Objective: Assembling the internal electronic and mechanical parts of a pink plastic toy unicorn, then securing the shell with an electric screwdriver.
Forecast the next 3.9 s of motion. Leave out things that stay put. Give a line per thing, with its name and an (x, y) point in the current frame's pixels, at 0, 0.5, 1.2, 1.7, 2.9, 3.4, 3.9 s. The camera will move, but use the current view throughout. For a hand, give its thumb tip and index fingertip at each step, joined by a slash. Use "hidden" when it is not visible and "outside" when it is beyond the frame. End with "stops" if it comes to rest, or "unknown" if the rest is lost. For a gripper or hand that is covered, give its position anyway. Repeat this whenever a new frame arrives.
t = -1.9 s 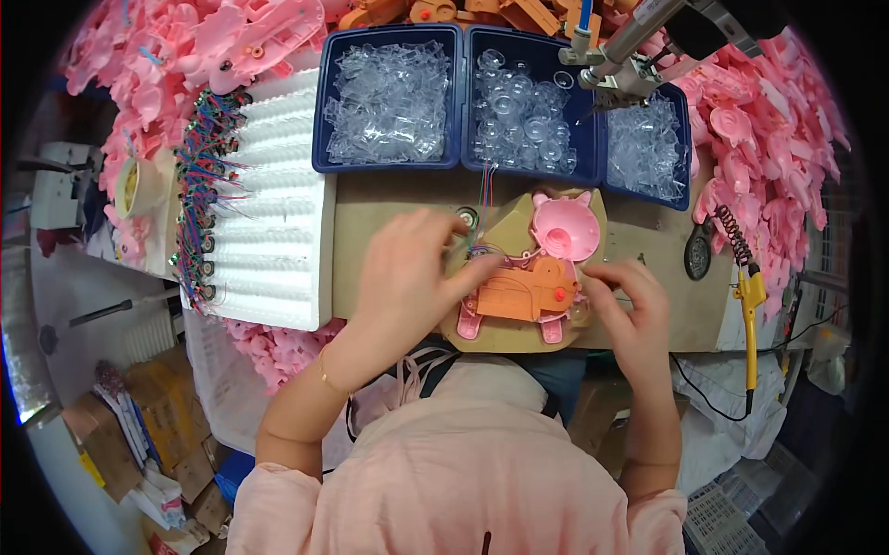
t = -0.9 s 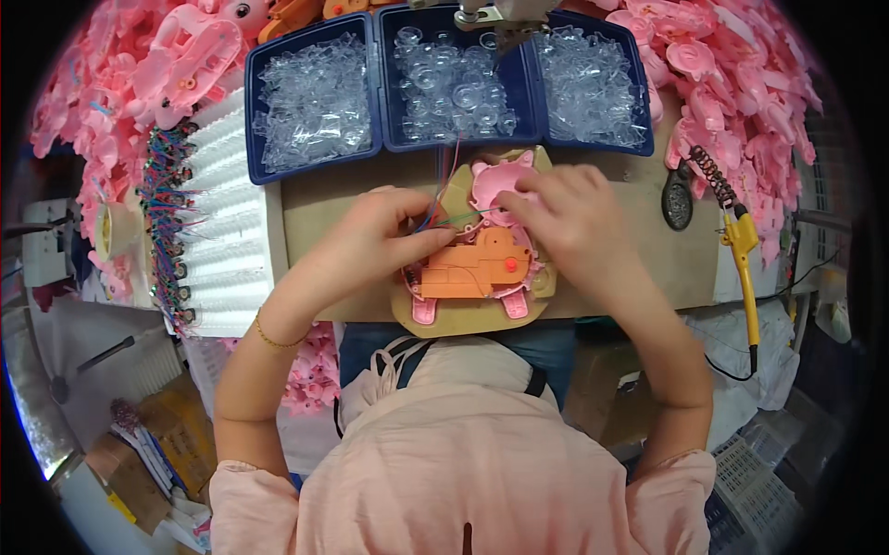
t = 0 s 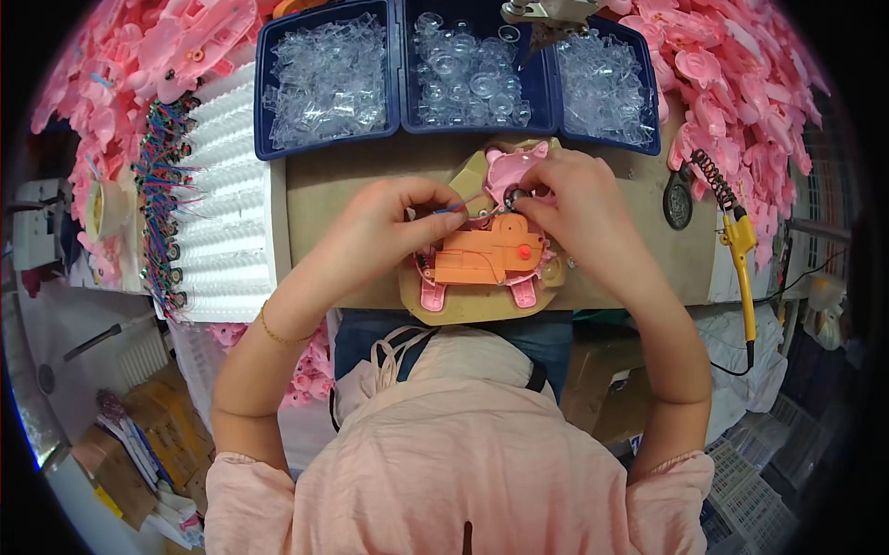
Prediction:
wire harness with speaker: (486, 205) (483, 203) (490, 199) (503, 205) (511, 221) (510, 224) (503, 226)
left hand: (458, 225)/(456, 224) (464, 226)/(468, 223) (465, 225)/(469, 225) (468, 218)/(466, 221) (464, 290)/(482, 266) (494, 340)/(503, 285) (499, 353)/(487, 294)
right hand: (528, 202)/(536, 192) (532, 200)/(518, 183) (528, 206)/(529, 193) (512, 288)/(511, 274) (576, 274)/(582, 269) (567, 272)/(571, 264) (551, 258)/(547, 243)

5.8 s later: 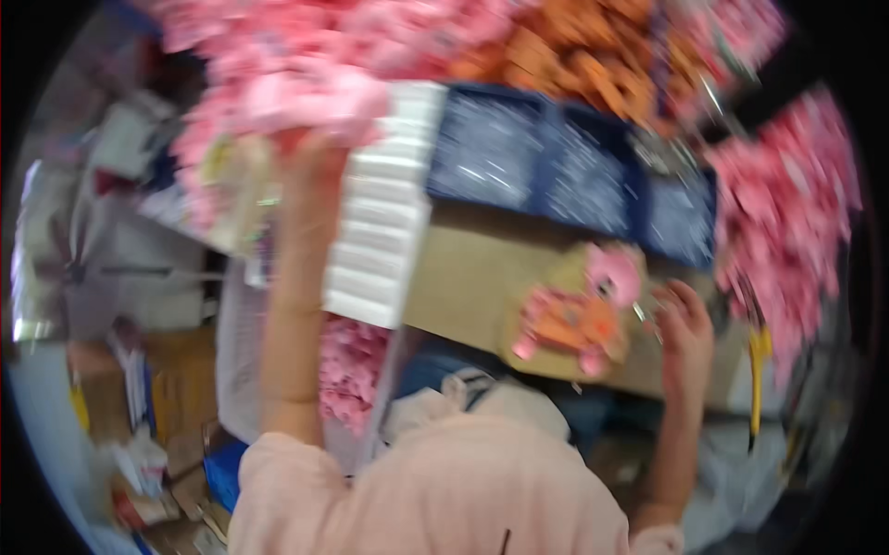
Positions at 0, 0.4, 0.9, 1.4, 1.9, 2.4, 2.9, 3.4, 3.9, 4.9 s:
pink unicorn shell half with eye: (306, 104) (495, 229) (616, 291) (539, 286) (550, 271) (572, 293) (572, 294) (618, 315) (608, 307) (564, 310)
wire harness with speaker: (600, 291) (600, 291) (600, 291) (600, 291) (585, 309) (592, 302) (599, 294) (607, 286) hidden hidden
left hand: (339, 128)/(334, 95) (395, 208)/(459, 166) (553, 286)/(550, 228) (517, 337)/(519, 238) (514, 286)/(526, 282) (552, 338)/(547, 315) (553, 338)/(549, 309) (553, 339)/(567, 300) (555, 333)/(561, 309) (532, 369)/(565, 345)
right hand: (670, 310)/(670, 284) (603, 366)/(618, 348) (672, 285)/(642, 254) (629, 347)/(631, 315) (574, 365)/(573, 358) (566, 338)/(575, 324) (567, 336)/(577, 330) (678, 306)/(683, 289) (606, 330)/(582, 295) (584, 346)/(586, 276)

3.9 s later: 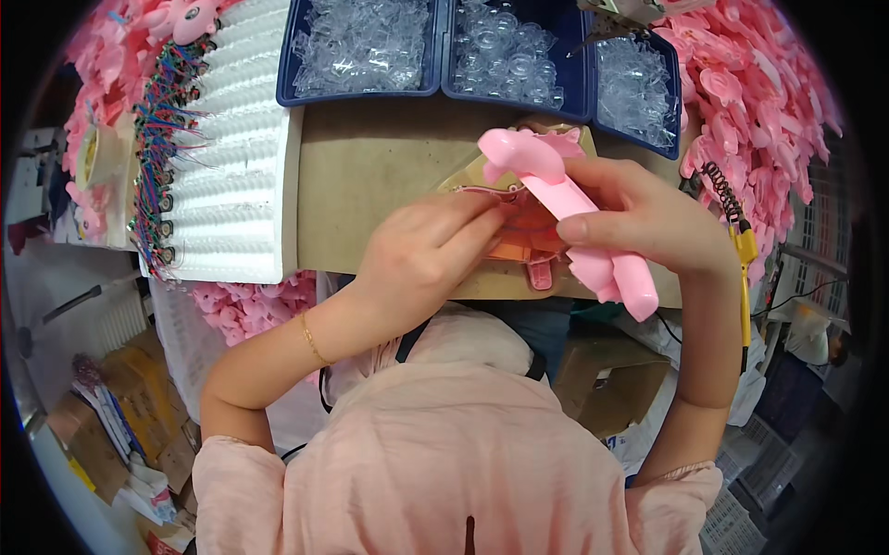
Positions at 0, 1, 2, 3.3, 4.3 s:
pink unicorn shell half with eye: (567, 205) (395, 246) (366, 224) (569, 155) (614, 172)
left hand: (492, 245)/(494, 212) (473, 291)/(509, 256) (466, 246)/(469, 192) (499, 265)/(530, 212) (552, 245)/(552, 175)
right hand: (564, 237)/(521, 191) (534, 259)/(522, 164) (539, 264)/(508, 188) (535, 127)/(539, 120) unknown

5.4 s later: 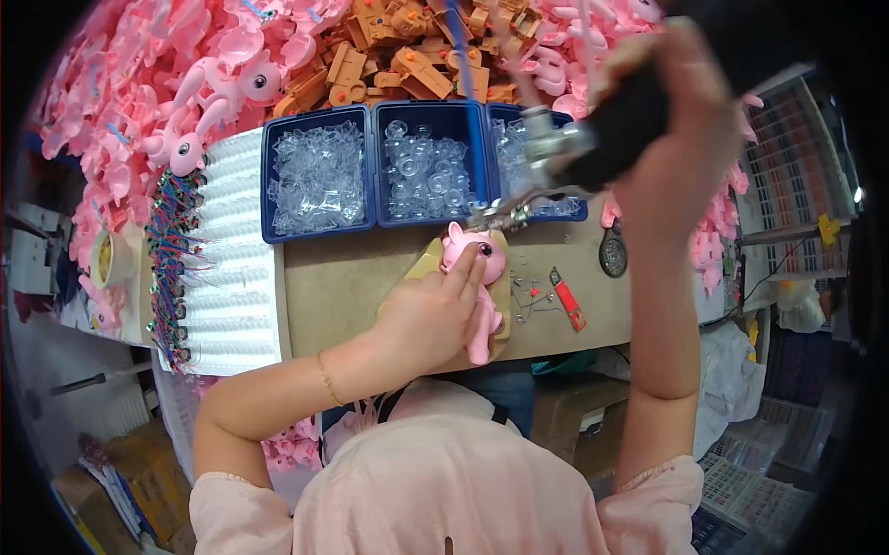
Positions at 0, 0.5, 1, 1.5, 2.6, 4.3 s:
pink unicorn shell half with eye: (483, 282) (488, 305) (474, 325) (462, 334) (390, 337) (396, 343)
black electric screwdriver: (639, 111) (682, 210) (746, 281) (699, 248) (675, 153) hidden
left hand: (471, 312)/(475, 259) (458, 311)/(473, 256) (460, 303)/(474, 256) (459, 302)/(476, 262) (340, 151)/(340, 146) (413, 381)/(409, 313)
right hand: (675, 37)/(632, 37) (767, 191)/(708, 108) unknown

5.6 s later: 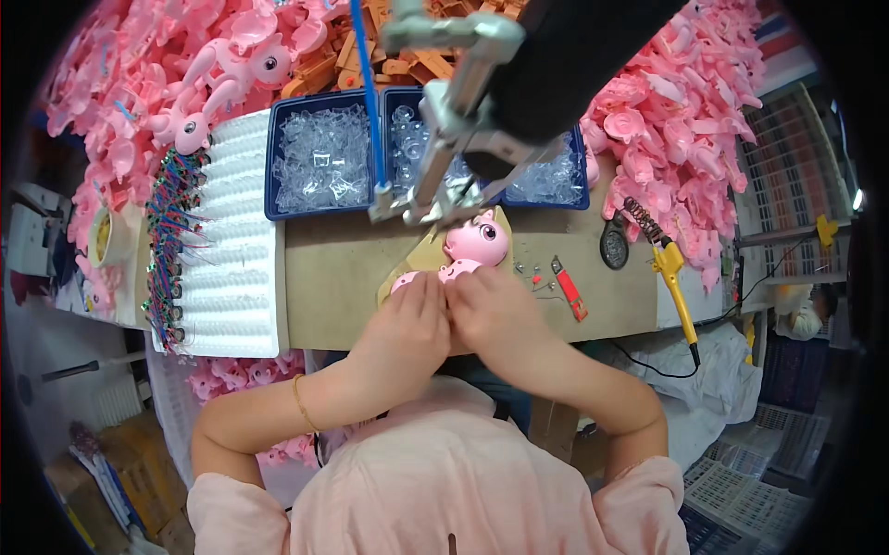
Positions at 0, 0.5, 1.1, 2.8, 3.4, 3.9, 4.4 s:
pink unicorn shell half with eye: (465, 261) (421, 285) (377, 302) (390, 351) (363, 364) (238, 403) hidden
pink unicorn base shell half: hidden (442, 298) (401, 319) (399, 357) (398, 383) (239, 409) hidden
left hand: (428, 333)/(435, 288) (401, 328)/(410, 280) (339, 331)/(388, 300) (402, 381)/(398, 339) (346, 402)/(386, 336) (230, 414)/(231, 414) (313, 192)/(323, 176)
right hand: (463, 319)/(457, 296) (542, 153)/(538, 147) (527, 155)/(526, 142) (523, 281)/(501, 250) (438, 414)/(384, 274) (529, 207)/(521, 204) (518, 40)/(524, 39)

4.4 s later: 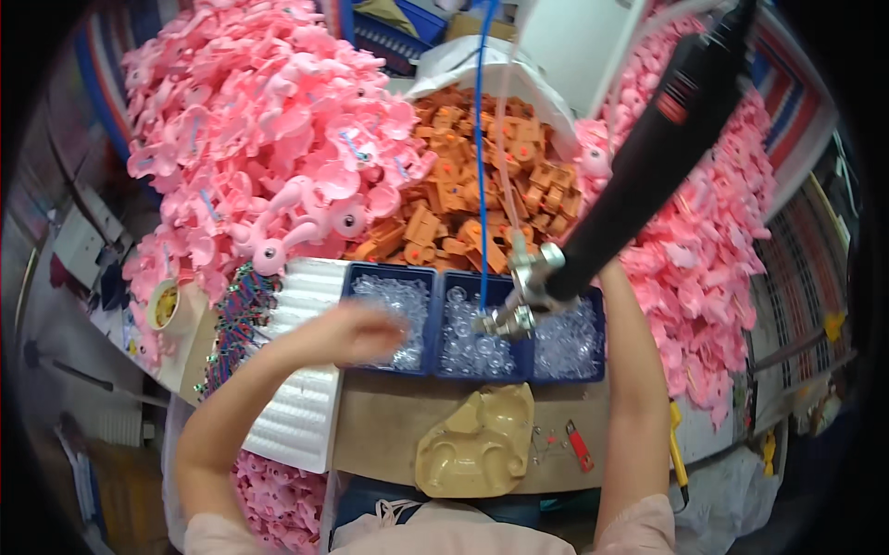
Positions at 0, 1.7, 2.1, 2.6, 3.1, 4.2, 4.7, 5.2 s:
orange gearbox: hidden (465, 471) (482, 486) (509, 453) (493, 456) (488, 462) stops
wire harness with speaker: hidden hidden hidden hidden (249, 316) (456, 457) (436, 452) (425, 451)
yellow soldering iron: (675, 430) (675, 430) (675, 430) (675, 430) (675, 430) (675, 430) (675, 430) (685, 460)
left hand: (390, 351)/(399, 337) (457, 497)/(456, 457) (457, 501)/(471, 465) (490, 475)/(488, 442) (239, 313)/(239, 311) (433, 495)/(457, 479) (424, 470)/(434, 460) (447, 490)/(457, 487)
right hand: (578, 212)/(583, 209) (499, 479)/(502, 467) (509, 492)/(524, 464) (520, 464)/(526, 425) (528, 462)/(530, 444) (456, 414)/(454, 408) (667, 464)/(672, 451) (697, 459)/(715, 442)

